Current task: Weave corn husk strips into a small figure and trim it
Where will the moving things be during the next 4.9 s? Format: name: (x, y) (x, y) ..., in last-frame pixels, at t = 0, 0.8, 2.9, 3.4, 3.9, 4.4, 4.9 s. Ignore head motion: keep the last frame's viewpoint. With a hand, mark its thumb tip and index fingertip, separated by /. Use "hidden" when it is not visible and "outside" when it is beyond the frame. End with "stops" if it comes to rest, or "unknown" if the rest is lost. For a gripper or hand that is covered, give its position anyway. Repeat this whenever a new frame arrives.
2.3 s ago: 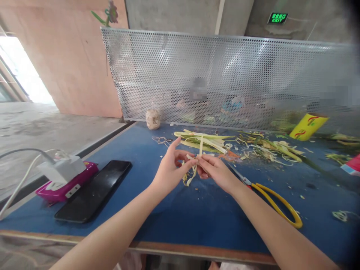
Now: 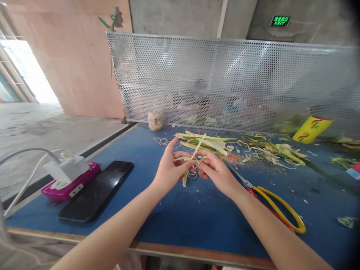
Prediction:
left hand: (198, 161)/(179, 137) (194, 156)/(180, 139) (189, 157)/(180, 142) (188, 156)/(180, 142) (187, 154)/(179, 141) (191, 155)/(181, 141) (191, 155)/(176, 139)

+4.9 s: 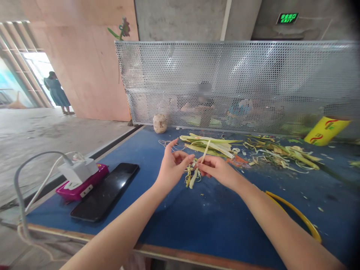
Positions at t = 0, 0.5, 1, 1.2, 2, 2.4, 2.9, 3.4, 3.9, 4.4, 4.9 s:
woven corn husk strip figure: (199, 162) (201, 163) (210, 156) (205, 159) (199, 160) (200, 160) (199, 161) (201, 163) (202, 162) (200, 161) (198, 159)
left hand: (195, 158)/(181, 141) (203, 171)/(190, 148) (196, 159)/(185, 141) (199, 167)/(189, 141) (194, 165)/(188, 142) (195, 164)/(187, 142) (197, 165)/(187, 145) (195, 166)/(195, 147) (195, 167)/(202, 149) (193, 167)/(191, 145) (192, 165)/(187, 143)
right hand: (195, 165)/(195, 168) (199, 163)/(199, 164) (207, 152)/(204, 155) (206, 155)/(202, 157) (199, 158)/(198, 159) (201, 159)/(201, 158) (199, 160)/(198, 160) (198, 158)/(201, 166) (200, 158)/(202, 164) (200, 160)/(199, 162) (198, 161)/(198, 159)

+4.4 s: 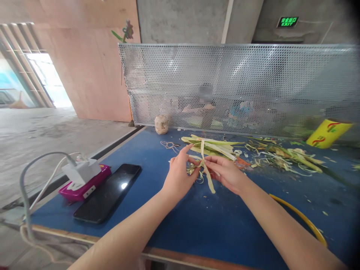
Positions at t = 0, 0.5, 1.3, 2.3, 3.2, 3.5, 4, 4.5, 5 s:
woven corn husk strip figure: (203, 163) (201, 161) (199, 160) (199, 160) (199, 161) (200, 160) (194, 160) (197, 162) (197, 162)
left hand: (196, 169)/(194, 146) (196, 167)/(190, 144) (201, 163)/(186, 143) (201, 164)/(190, 146) (202, 163)/(188, 144) (203, 165)/(190, 145) (195, 159)/(183, 148) (198, 163)/(188, 149) (199, 162)/(190, 151)
right hand: (203, 161)/(202, 163) (202, 163)/(201, 161) (202, 163)/(203, 160) (205, 164)/(201, 158) (202, 158)/(206, 163) (200, 160)/(206, 163) (201, 167)/(202, 172) (203, 166)/(199, 167) (201, 166)/(199, 168)

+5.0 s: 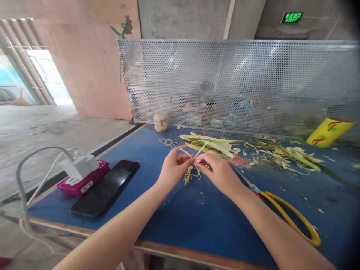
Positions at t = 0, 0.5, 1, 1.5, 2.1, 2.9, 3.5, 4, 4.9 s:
left hand: (196, 159)/(188, 148) (197, 162)/(191, 148) (201, 166)/(193, 147) (197, 166)/(188, 149) (197, 170)/(188, 150) (202, 166)/(190, 149) (199, 164)/(192, 150) (198, 162)/(192, 152) (198, 164)/(194, 154)

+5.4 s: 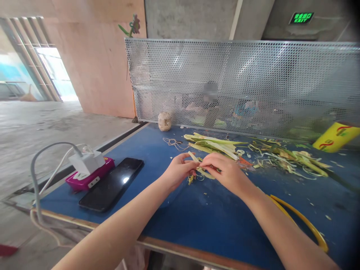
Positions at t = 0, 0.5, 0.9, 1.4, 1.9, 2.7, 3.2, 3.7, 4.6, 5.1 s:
woven corn husk strip figure: (199, 165) (200, 164) (200, 164) (201, 165) (201, 165) (201, 165) (204, 163) (206, 160) (203, 161) (203, 163)
left hand: (201, 165)/(198, 156) (201, 171)/(201, 155) (203, 171)/(198, 152) (205, 171)/(198, 153) (204, 169)/(196, 151) (203, 170)/(197, 150) (203, 165)/(192, 143) (200, 164)/(194, 143) (201, 163)/(192, 142) (198, 168)/(198, 142)
right hand: (205, 166)/(200, 167) (207, 165)/(202, 168) (208, 166)/(202, 169) (208, 167)/(201, 170) (208, 165)/(203, 168) (207, 166)/(202, 163) (198, 170)/(197, 166) (203, 160)/(204, 164) (203, 159)/(200, 164) (202, 162)/(205, 161)

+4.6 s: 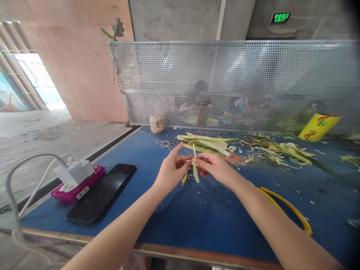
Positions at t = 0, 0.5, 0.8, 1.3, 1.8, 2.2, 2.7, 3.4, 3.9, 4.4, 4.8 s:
left hand: (193, 163)/(183, 143) (190, 168)/(188, 143) (192, 163)/(187, 143) (200, 168)/(188, 147) (201, 170)/(188, 147) (197, 165)/(186, 146) (196, 162)/(187, 144) (196, 164)/(187, 146) (197, 168)/(191, 147) (196, 168)/(177, 139) (198, 172)/(179, 142)
right hand: (194, 160)/(191, 165) (194, 162)/(196, 161) (193, 162)/(196, 162) (194, 162)/(199, 165) (194, 160)/(195, 161) (197, 162)/(195, 158) (199, 160)/(196, 159) (198, 170)/(197, 162) (194, 170)/(191, 159) (193, 164)/(191, 164) (194, 162)/(191, 163)

